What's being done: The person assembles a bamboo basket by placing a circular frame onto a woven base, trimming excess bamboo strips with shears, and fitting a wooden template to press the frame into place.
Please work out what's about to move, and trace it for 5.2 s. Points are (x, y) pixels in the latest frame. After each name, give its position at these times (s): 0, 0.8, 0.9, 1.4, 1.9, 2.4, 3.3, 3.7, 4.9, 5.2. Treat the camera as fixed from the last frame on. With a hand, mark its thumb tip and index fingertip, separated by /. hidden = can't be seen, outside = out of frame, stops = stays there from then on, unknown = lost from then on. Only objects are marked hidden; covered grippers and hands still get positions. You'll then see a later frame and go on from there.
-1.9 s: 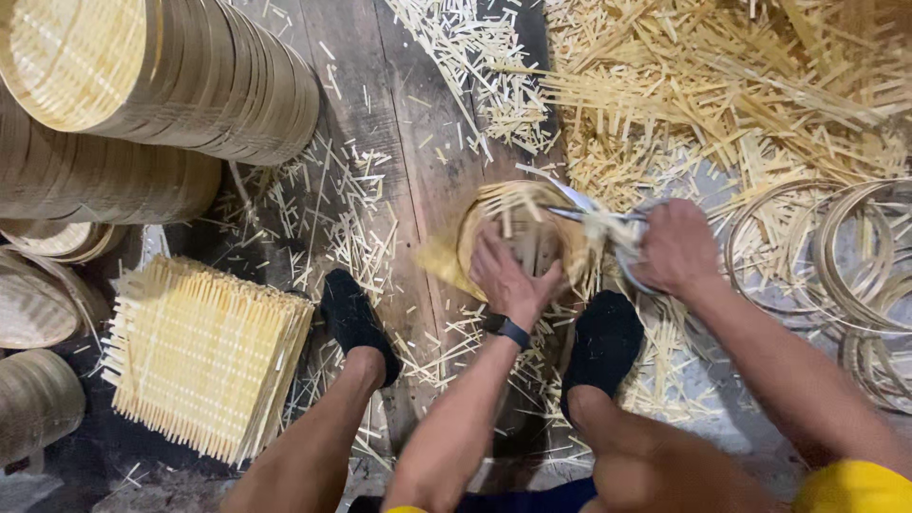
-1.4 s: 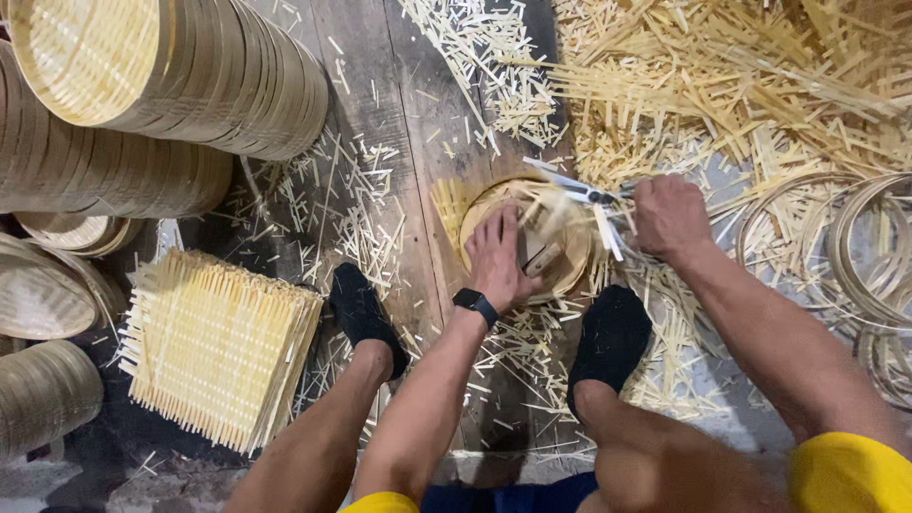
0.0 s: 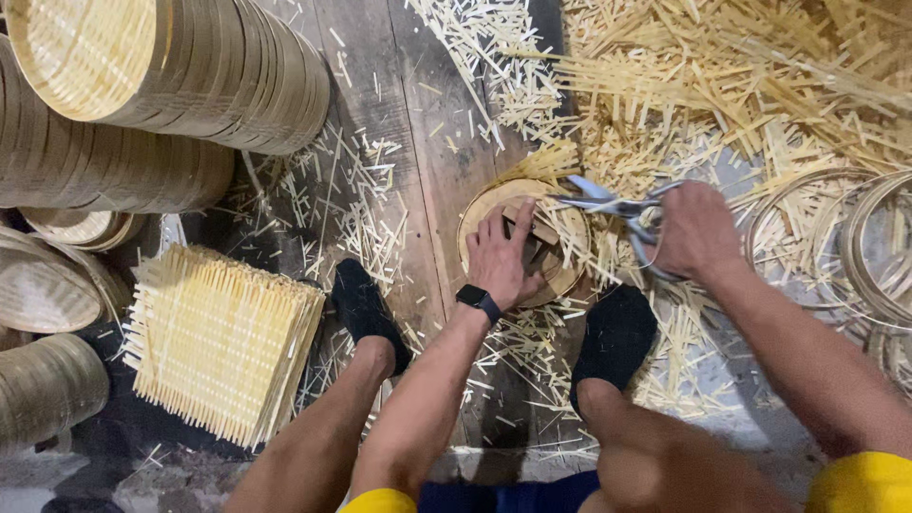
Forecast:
metal shears: (621, 208) (677, 164) (726, 147) (751, 163) stops
round wooden template with handle: (524, 242) (528, 246) (523, 240) (550, 252) (550, 252) (550, 252) (544, 231) (543, 259) (639, 251) (641, 252)
round woven bamboo basket: (524, 242) (529, 246) (526, 240) (558, 245) (566, 246) (563, 248) (546, 236) (532, 257) (481, 275) outside
left hand: (534, 280)/(532, 203) (562, 264)/(538, 204) (548, 229)/(497, 197) (518, 202)/(506, 185) (538, 197)/(525, 191) (494, 212)/(489, 226) (516, 274)/(522, 270) (489, 256)/(485, 234) (437, 280)/(441, 283) (414, 155)/(424, 152)
right hand: (627, 232)/(676, 217) (673, 182)/(689, 170) (697, 178)/(742, 172) (608, 205)/(623, 185) (603, 224)/(609, 223) (612, 248)/(622, 242) (591, 260)/(587, 269) (556, 280)/(600, 215) (669, 271)/(656, 230) (675, 268)/(659, 233)

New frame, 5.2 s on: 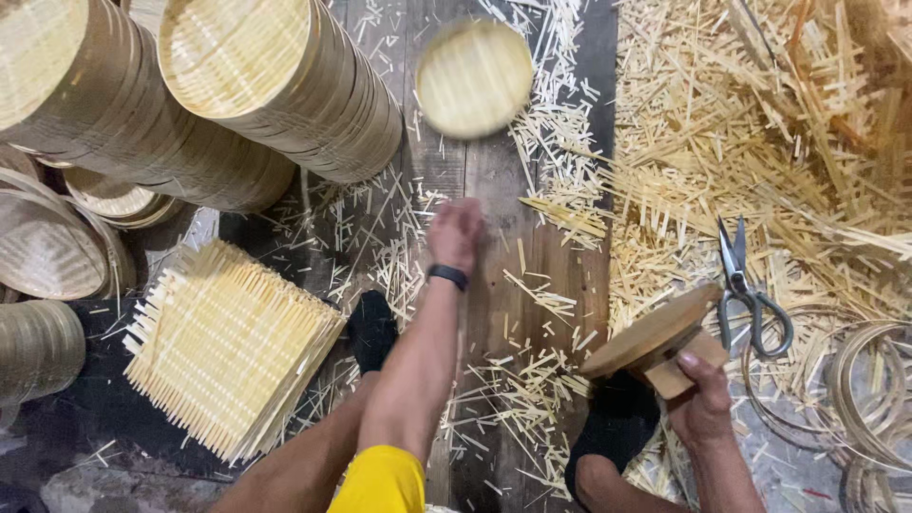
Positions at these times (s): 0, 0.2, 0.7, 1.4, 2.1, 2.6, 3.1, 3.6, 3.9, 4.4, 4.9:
round wooden template with handle: (658, 338) (605, 317) (543, 286) (558, 279) hidden hidden hidden hidden hidden hidden hidden
round woven bamboo basket: (473, 78) outside hidden hidden hidden hidden hidden hidden hidden hidden hidden
woven bamboo mat: (231, 346) (231, 346) (231, 346) (228, 280) (549, 297) (558, 291) (559, 283) stops
bamboo hoop frame: hidden hidden hidden hidden outside outside outside (811, 233) (622, 223) (635, 371) (582, 239)
left hand: (463, 209)/(471, 208) (547, 284)/(548, 292) (357, 312)/(317, 259) (275, 292)/(281, 287) (494, 301)/(472, 276) (503, 303)/(492, 289) (477, 284)/(427, 264) (620, 319)/(617, 285) (516, 230)/(557, 231) (527, 271)/(537, 343) (444, 250)/(469, 256)
right hand: (689, 357)/(674, 325) (658, 328)/(626, 303) (593, 324)/(583, 324) (624, 325)/(612, 327) (605, 313)/(613, 302) (677, 316)/(702, 307) outside (878, 430)/(889, 419) (693, 467)/(697, 441) (539, 359)/(542, 341) (658, 255)/(633, 262)

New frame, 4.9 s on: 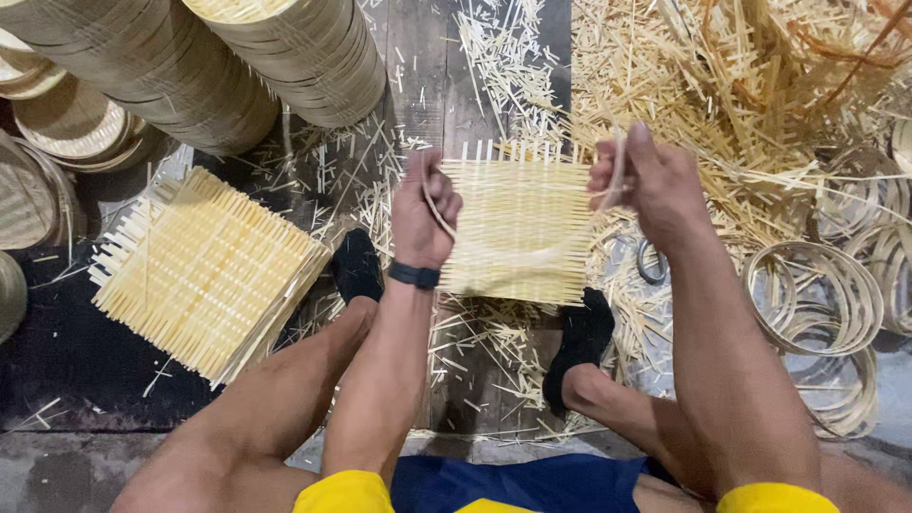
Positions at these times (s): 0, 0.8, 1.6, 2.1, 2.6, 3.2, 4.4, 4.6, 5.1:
metal shears: (651, 259) (651, 259) (651, 259) (651, 259) (651, 259) (651, 259) (651, 259) (661, 231) (655, 266)
round wooden template with handle: hidden hidden hidden hidden hidden hidden (494, 231) (498, 229) (525, 215)
woven bamboo mat: (513, 228) (513, 228) (513, 228) (513, 228) (513, 228) (525, 212) (505, 232) (513, 228) (541, 209)
bamboo hoop frame: (524, 200) (504, 229) (501, 239) (510, 236) (505, 253) (515, 263) (463, 239) (461, 238) (477, 234)
left hand: (429, 160)/(452, 166) (442, 199)/(439, 199) (449, 233)/(441, 225) (453, 236)/(443, 228) (449, 237)/(440, 227) (512, 174)/(511, 174) (488, 288)/(500, 271) (511, 257)/(489, 211) (560, 245)/(562, 191)
right hand: (620, 142)/(596, 160) (565, 211)/(573, 207) (567, 219)/(572, 216) (567, 221)/(573, 218) (544, 229)/(559, 211) (490, 270)/(496, 231) (658, 267)/(679, 255) (657, 270)/(676, 257) (644, 279)/(660, 290)

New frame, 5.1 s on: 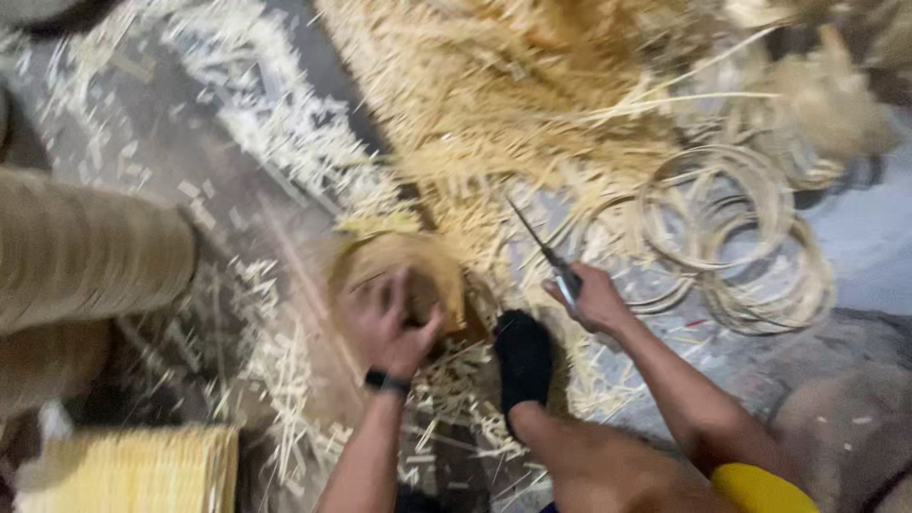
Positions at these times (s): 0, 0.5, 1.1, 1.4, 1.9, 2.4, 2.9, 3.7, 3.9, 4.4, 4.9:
metal shears: (556, 264) (494, 252) (472, 246) (463, 259) (475, 245) (479, 248) (465, 250) (467, 253) (454, 253) (477, 248) (463, 252)
round wooden template with handle: (399, 289) (422, 295) (427, 297) (434, 320) (428, 293) (418, 300) (421, 304) stops
woven bamboo mat: (399, 289) (423, 294) (424, 299) (430, 319) (423, 297) (410, 304) stops
bamboo hoop frame: (399, 289) (423, 294) (425, 299) (431, 319) (423, 297) (411, 304) stops
left hand: (440, 310)/(407, 264) (450, 314)/(383, 269) (440, 337)/(406, 264) (424, 329)/(422, 271) (431, 310)/(404, 269) (442, 312)/(399, 270) (447, 334)/(430, 282) (444, 321)/(399, 272) (445, 333)/(414, 274) (449, 325)/(406, 275) (446, 326)/(411, 283)
right hand: (547, 288)/(572, 286) (501, 272)/(522, 236) (500, 257)/(510, 235) (491, 269)/(504, 244) (504, 258)/(516, 247) (498, 259)/(518, 236) (499, 261)/(510, 237) (493, 266)/(511, 239) (494, 260)/(506, 243) (500, 253)/(510, 247) (500, 268)/(496, 242)

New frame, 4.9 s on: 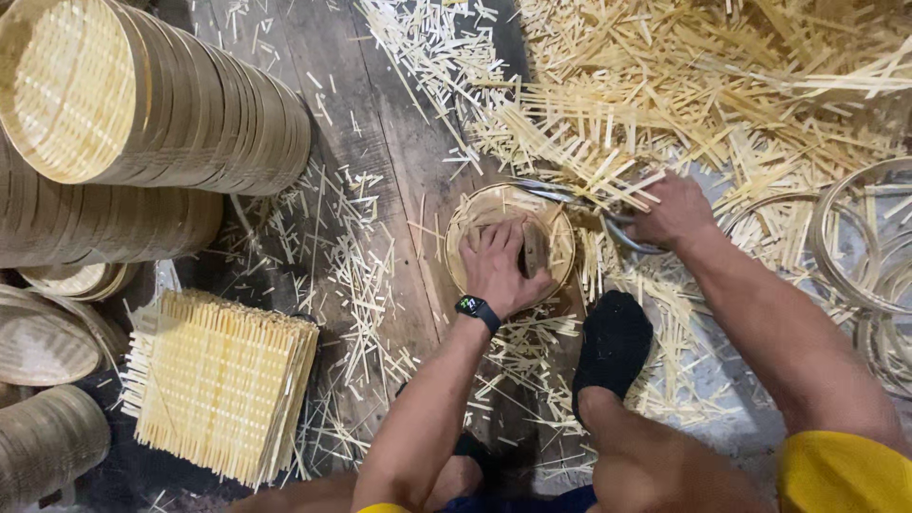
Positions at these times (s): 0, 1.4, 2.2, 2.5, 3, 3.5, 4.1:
metal shears: (584, 200) (688, 156) stops
round wooden template with handle: (514, 247) (530, 261) (526, 259) (520, 262) (518, 240) (522, 252) (537, 249)
woven bamboo mat: (510, 247) (534, 260) (528, 258) (521, 259) (520, 238) (510, 238) (494, 225)
bamboo hoop frame: (510, 247) (534, 260) (528, 258) (521, 259) (520, 238) (510, 238) (494, 225)
left hand: (545, 275)/(518, 220) (513, 198)/(503, 187) (474, 234)/(464, 233) (465, 254)/(455, 254) (503, 291)/(501, 290) (481, 261)/(470, 230) (433, 219)/(442, 209)
right hand: (622, 228)/(625, 197) (604, 237)/(615, 226) (588, 263)/(590, 266) (581, 267)/(585, 271) (556, 280)/(556, 284) (533, 259)/(562, 226) (567, 255)/(556, 236)

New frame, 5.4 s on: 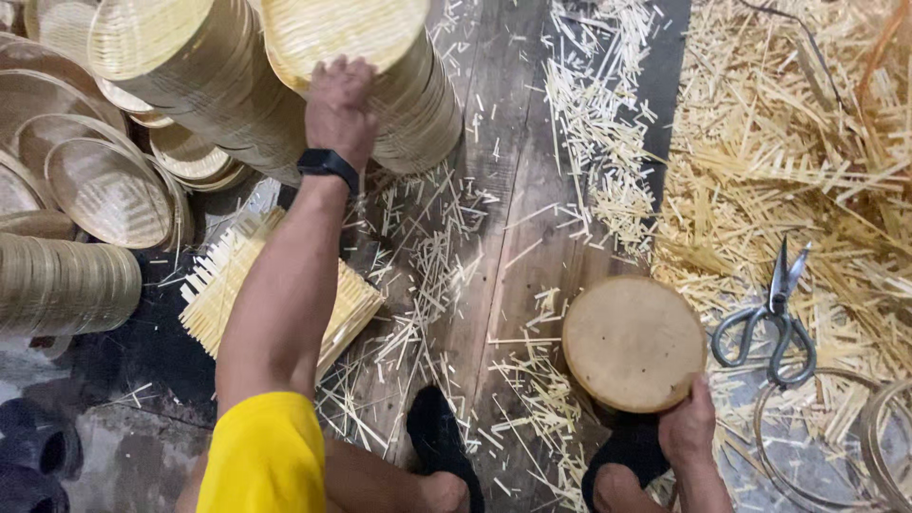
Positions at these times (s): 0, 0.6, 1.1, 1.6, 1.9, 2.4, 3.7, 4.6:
round wooden template with handle: (633, 343) (636, 338) (626, 309) (587, 283) (587, 283) (587, 283) (587, 283) hidden
woven bamboo mat: (346, 29) (324, 23) (334, 47) (334, 47) (334, 47) hidden hidden hidden
bamboo hoop frame: (346, 29) (324, 23) (334, 47) (334, 47) (334, 47) hidden hidden hidden
woven bamboo mat: (264, 292) (264, 292) (264, 292) (281, 280) (294, 283) (307, 270) (466, 249) (588, 295)
left hand: (352, 92)/(377, 72) (333, 92)/(344, 98) (349, 183)/(327, 130) (322, 333)/(302, 295) (317, 292)/(309, 284) (358, 326)/(319, 294) (440, 313)/(464, 301) (527, 289)/(520, 279)
right hand: (703, 370)/(675, 349) (685, 365)/(674, 363) (643, 356)/(630, 344) (596, 371)/(586, 375) (601, 367)/(588, 369) (610, 361)/(597, 361) (663, 350)/(638, 348) (658, 324)/(677, 316)

